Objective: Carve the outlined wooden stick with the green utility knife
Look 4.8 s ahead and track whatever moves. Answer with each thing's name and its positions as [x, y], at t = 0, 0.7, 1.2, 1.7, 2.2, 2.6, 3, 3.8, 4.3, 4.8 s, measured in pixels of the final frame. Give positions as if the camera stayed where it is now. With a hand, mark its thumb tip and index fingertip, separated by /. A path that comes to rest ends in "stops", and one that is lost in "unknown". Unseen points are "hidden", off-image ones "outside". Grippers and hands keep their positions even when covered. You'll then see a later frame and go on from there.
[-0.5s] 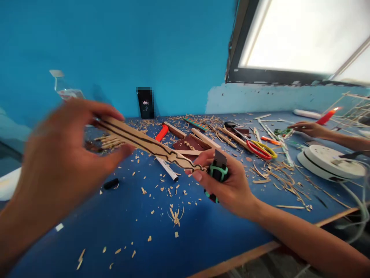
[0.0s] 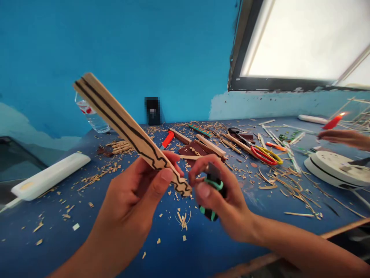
wooden stick with black outline: [132, 134] [178, 178] [180, 166] [182, 166] [180, 163] [175, 163] [169, 162] [179, 195] [211, 208] [171, 244]
green and black utility knife: [212, 193] [213, 176] [200, 192] [191, 202] [190, 201] [190, 199] [186, 196] [220, 185] [219, 180] [220, 237]
left hand: [179, 166]/[177, 161] [186, 195]/[177, 173] [190, 199]/[181, 181] [193, 198]/[185, 190] [188, 197]/[181, 188] [190, 194]/[181, 186] [183, 189]/[175, 188] [182, 182]/[183, 183] [180, 190]/[162, 168] [178, 227]/[179, 217]
right hand: [195, 186]/[198, 176] [200, 179]/[199, 172] [197, 208]/[191, 190] [188, 214]/[185, 197] [187, 213]/[185, 193] [184, 211]/[185, 190] [180, 203]/[183, 185] [201, 165]/[184, 164] [199, 204]/[185, 191] [214, 247]/[198, 224]

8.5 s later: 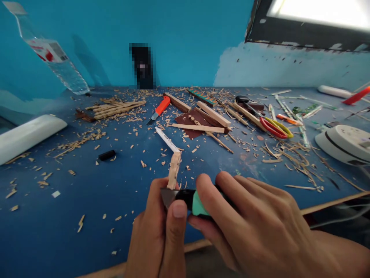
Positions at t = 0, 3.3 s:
green and black utility knife: [199, 203] [196, 194]
right hand: [193, 215]/[198, 183] [186, 208]/[189, 180]

